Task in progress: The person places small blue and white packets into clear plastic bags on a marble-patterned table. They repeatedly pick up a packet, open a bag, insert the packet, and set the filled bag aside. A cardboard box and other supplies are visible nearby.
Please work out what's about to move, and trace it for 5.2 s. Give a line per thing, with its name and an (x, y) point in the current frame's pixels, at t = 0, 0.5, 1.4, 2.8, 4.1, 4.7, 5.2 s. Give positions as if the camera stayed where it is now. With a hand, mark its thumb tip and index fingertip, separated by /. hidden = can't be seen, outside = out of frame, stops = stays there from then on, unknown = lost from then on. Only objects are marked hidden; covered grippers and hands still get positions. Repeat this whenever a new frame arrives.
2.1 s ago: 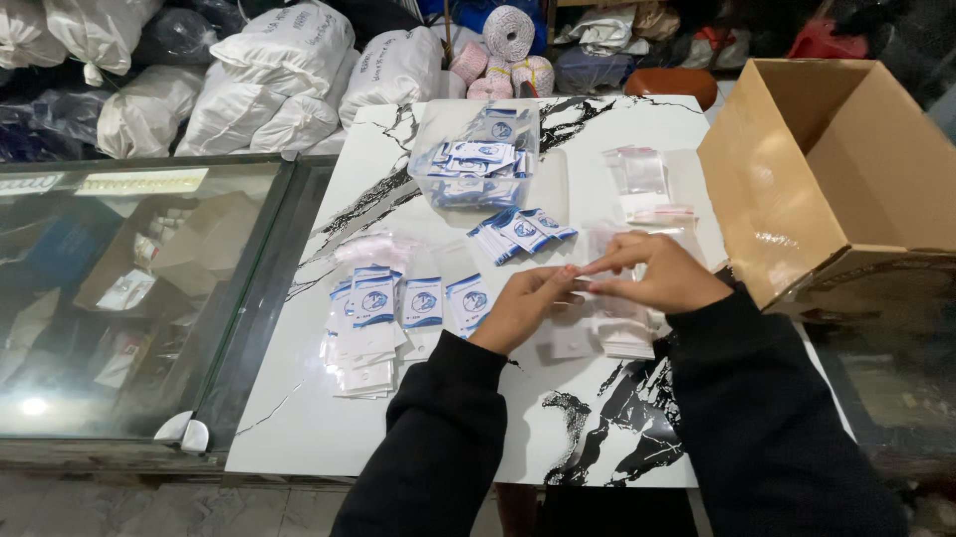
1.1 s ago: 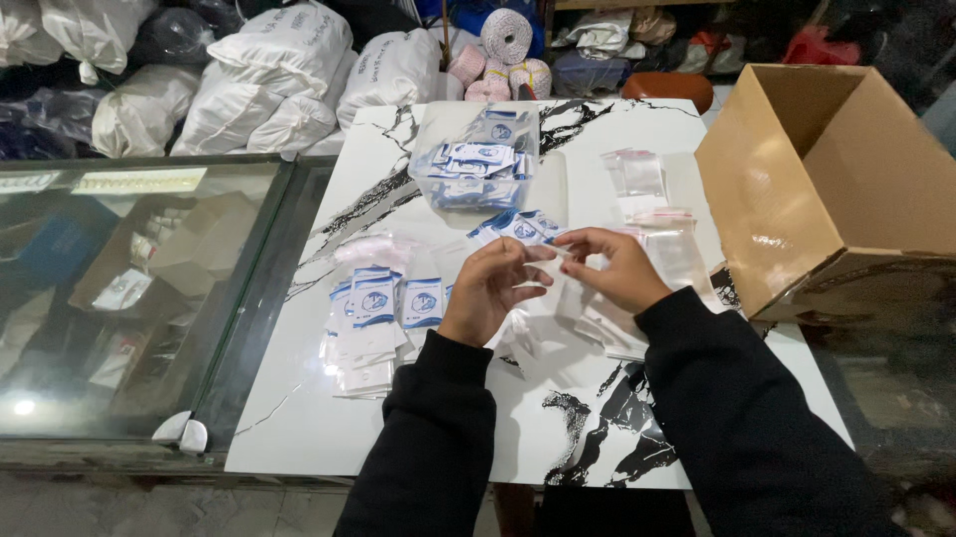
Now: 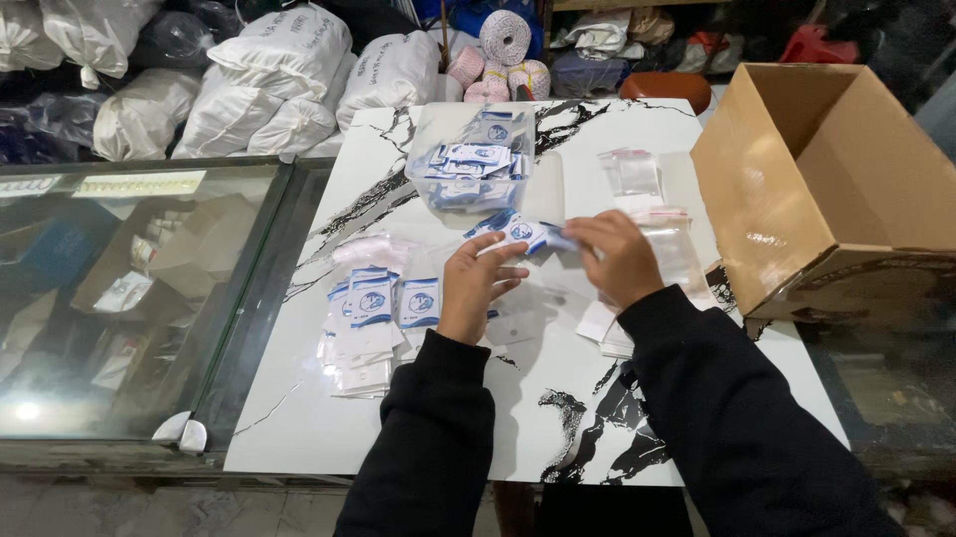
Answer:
clear plastic bag with white header: (515, 303) (521, 310) (523, 315) (530, 321) (551, 309) (544, 314) (542, 314)
blue and white packet: (556, 236) (569, 229) (571, 225) (589, 244) (560, 280) stops
left hand: (504, 250)/(501, 235) (529, 264)/(531, 249) (542, 276)/(539, 264) (563, 284)/(563, 281) (567, 281)/(577, 263) (556, 285)/(562, 265) (554, 286)/(558, 264)
right hand: (580, 248)/(559, 239) (589, 233)/(588, 227) (595, 234)/(605, 202) (616, 233)/(616, 212) (569, 266)/(575, 253) (571, 272)/(578, 261) (575, 269)/(571, 262)

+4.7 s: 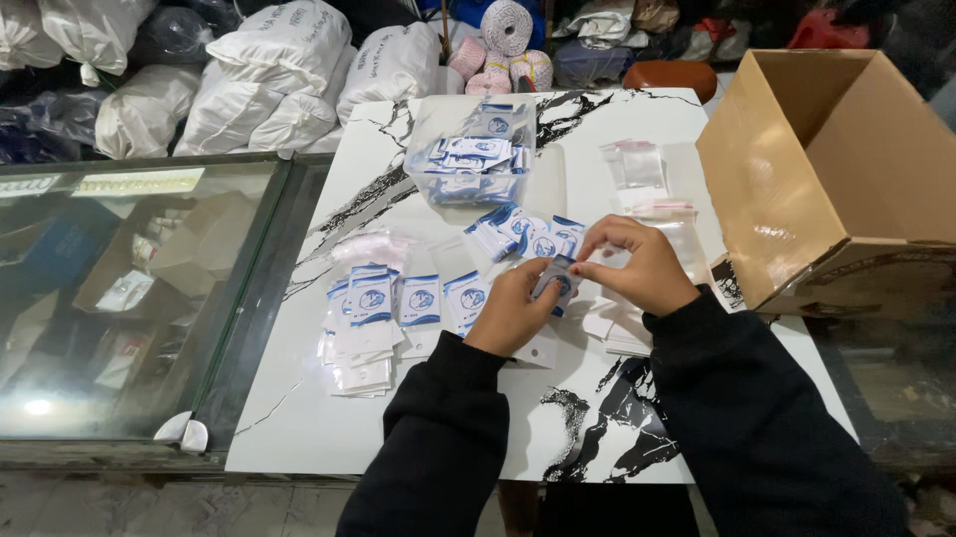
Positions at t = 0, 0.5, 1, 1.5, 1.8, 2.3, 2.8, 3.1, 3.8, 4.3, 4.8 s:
clear plastic bag with white header: (544, 313) (542, 313) (544, 314) (554, 312) (549, 313) (477, 306) (462, 301) stops
blue and white packet: (556, 285) (556, 284) (554, 296) (558, 296) (554, 300) (475, 300) (462, 292) stops
clear plastic bag with white header: hidden hidden hidden hidden hidden (598, 310) (559, 304) (532, 297) (521, 314) (517, 318) (516, 321)
blue and white packet: (542, 242) (542, 242) (542, 242) (542, 242) (542, 242) (542, 242) (542, 242) (551, 252) (585, 222) (588, 225) (586, 246)
left hand: (557, 283)/(562, 262) (554, 284)/(558, 261) (555, 283)/(566, 261) (545, 284)/(532, 230) (551, 288)/(541, 232) (450, 282)/(424, 235) (546, 253)/(541, 294) (517, 247)/(534, 239) (543, 268)/(542, 265) (555, 277)/(556, 271) (556, 279)/(560, 278)
right hand: (571, 270)/(579, 258) (576, 266)/(571, 259) (566, 284)/(565, 271) (560, 283)/(560, 260) (562, 275)/(563, 266) (568, 309)/(577, 288) (562, 276)/(565, 267) (556, 258)/(559, 247) (595, 228)/(594, 214) (605, 224)/(614, 197) (609, 223)/(607, 206)

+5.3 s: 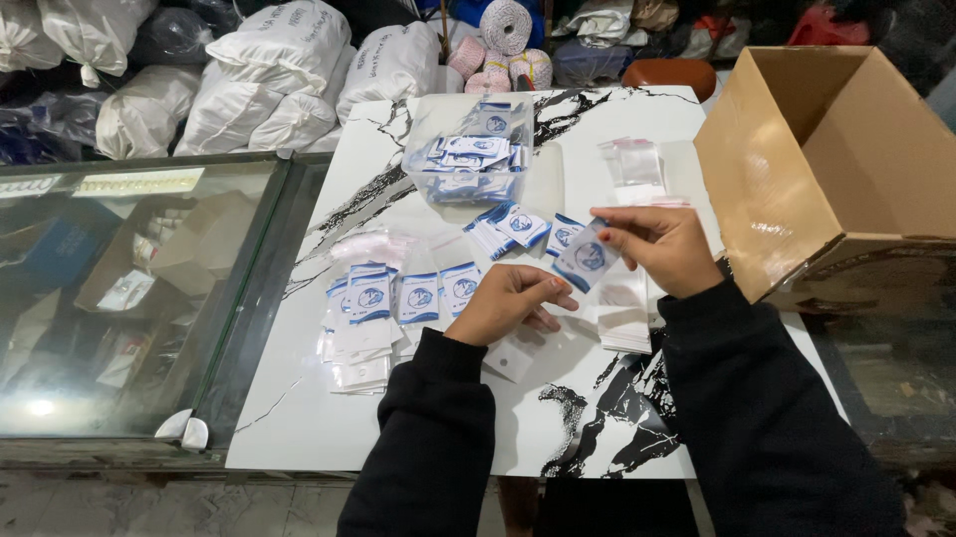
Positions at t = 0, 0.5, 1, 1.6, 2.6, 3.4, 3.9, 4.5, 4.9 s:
clear plastic bag with white header: (526, 325) (536, 322) (540, 320) (533, 322) (532, 330) (525, 330) (478, 309) (454, 298) (454, 298)
blue and white packet: (587, 257) (561, 278) (554, 286) (547, 293) (536, 324) (531, 320) (475, 299) (452, 285) (452, 285)
clear plastic bag with white header: hidden hidden hidden hidden hidden (617, 291) (617, 283) (620, 283) (601, 274)
left hand: (561, 281)/(571, 290) (560, 280)/(561, 289) (565, 275)/(578, 285) (566, 287)/(573, 285) (568, 310)/(571, 260) (561, 315)/(568, 257) (463, 268)/(432, 238) (533, 266)/(534, 245) (544, 265)/(545, 254)
right hand: (603, 231)/(601, 208) (574, 256)/(573, 241) (568, 256)/(563, 251) (562, 255)/(555, 248) (569, 248)/(552, 260) (570, 264)/(576, 211) (618, 278)/(613, 258) (623, 261)/(620, 251) (614, 254)/(614, 245)

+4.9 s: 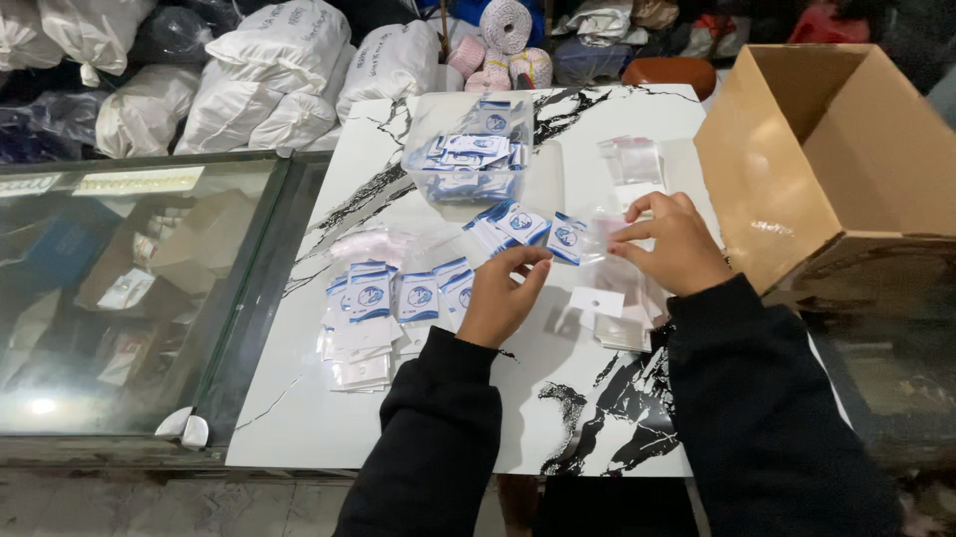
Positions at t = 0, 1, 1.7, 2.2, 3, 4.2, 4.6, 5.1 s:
clear plastic bag with white header: (602, 273) (538, 298) (515, 304) (522, 307) (523, 309) (523, 310) (524, 314) (527, 321)
blue and white packet: (566, 237) (566, 237) (617, 212) (599, 228) (577, 215) (577, 221) (576, 234) (585, 242)
left hand: (546, 263)/(546, 253) (490, 238)/(502, 240) (534, 251)/(536, 247) (556, 264)/(553, 258) (558, 268)/(553, 262) (558, 266)/(550, 263) (557, 266)/(553, 264) (560, 269)/(563, 272)
right hand: (616, 253)/(616, 243) (591, 262)/(598, 262) (608, 221)/(628, 194) (610, 219)/(636, 180) (609, 222)/(603, 221) (608, 220)/(604, 219) (602, 231)/(598, 215) (615, 230)/(606, 204)

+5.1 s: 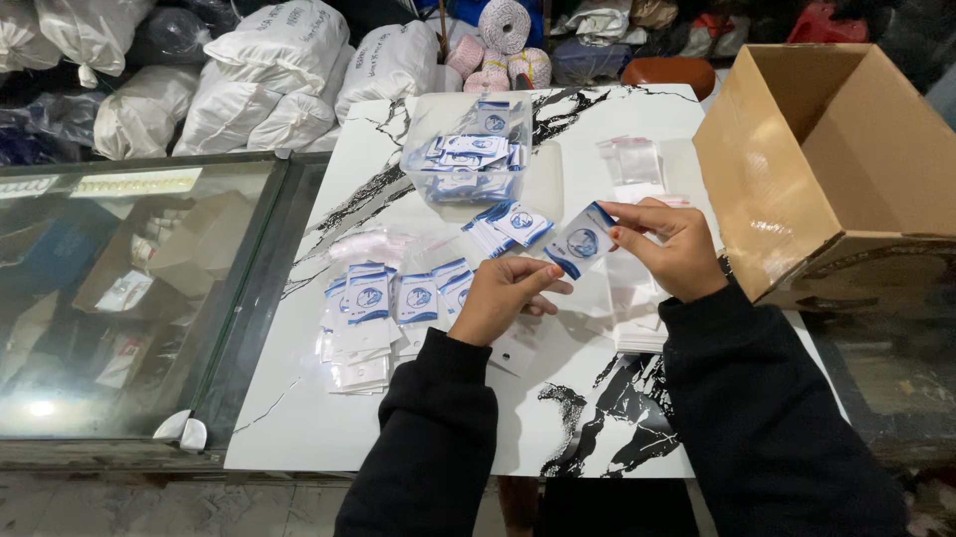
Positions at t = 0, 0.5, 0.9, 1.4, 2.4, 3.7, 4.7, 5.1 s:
clear plastic bag with white header: (524, 321) (526, 323) (533, 322) (534, 314) (532, 322) (526, 330) (449, 294) hidden
blue and white packet: (581, 242) (570, 257) (555, 278) (550, 276) (546, 296) (535, 319) (446, 286) hidden
clear plastic bag with white header: hidden hidden hidden hidden hidden hidden (548, 294) (521, 303)
left hand: (557, 269)/(560, 272) (561, 274)/(562, 279) (558, 273)/(557, 275) (564, 270)/(572, 271) (564, 291)/(576, 293) (561, 294)/(579, 278) (535, 244)/(541, 247) (509, 233)/(492, 221)
right hand: (612, 230)/(602, 203) (597, 241)/(588, 214) (573, 255)/(566, 237) (572, 252)/(565, 247) (563, 271)/(569, 264) (566, 266)/(552, 275) (553, 269)/(550, 257) (549, 247)/(534, 215)

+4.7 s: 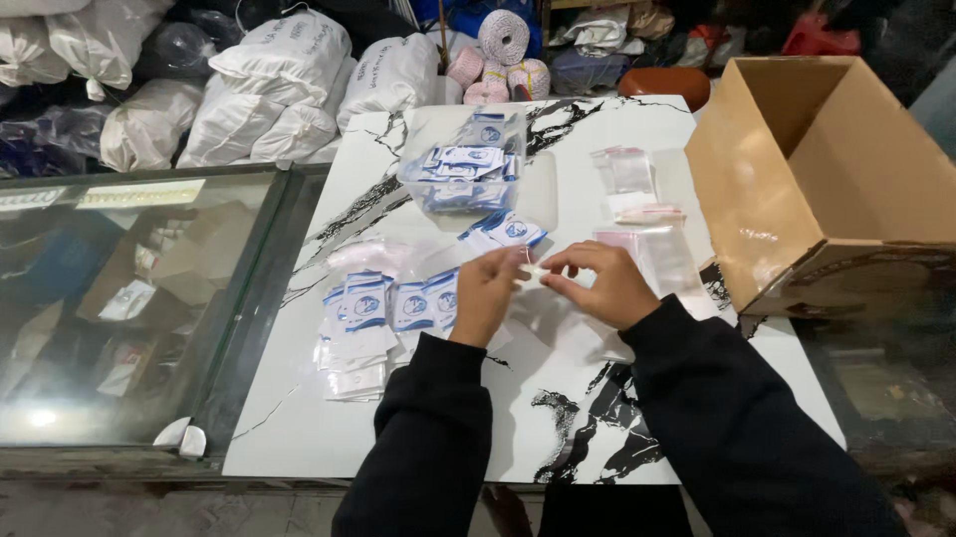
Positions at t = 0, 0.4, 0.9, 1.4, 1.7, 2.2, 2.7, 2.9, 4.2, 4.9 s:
clear plastic bag with white header: (544, 303) (518, 312) (509, 318) (513, 329) (513, 369) (534, 324) (525, 322) (515, 319) (515, 336) (518, 332)
blue and white packet: (517, 230) (510, 234) (530, 231) (569, 200) (601, 189) (541, 209) (553, 188) (577, 205) (569, 277) (538, 298)
left hand: (530, 254)/(536, 256) (505, 243)/(489, 232) (509, 257)/(492, 232) (534, 271)/(523, 243) (557, 337)/(532, 311) (554, 288)/(529, 246) (542, 259)/(556, 261) (547, 267)/(549, 264) (562, 284)/(562, 283) (543, 264)/(544, 267)
right hand: (548, 278)/(545, 266) (545, 257)/(530, 225) (552, 245)/(551, 241) (589, 233)/(594, 193) (616, 210)/(626, 181) (556, 263)/(566, 206) (564, 250)/(579, 189) (602, 211)/(604, 191) (583, 262)/(577, 245) (543, 309)/(546, 265)

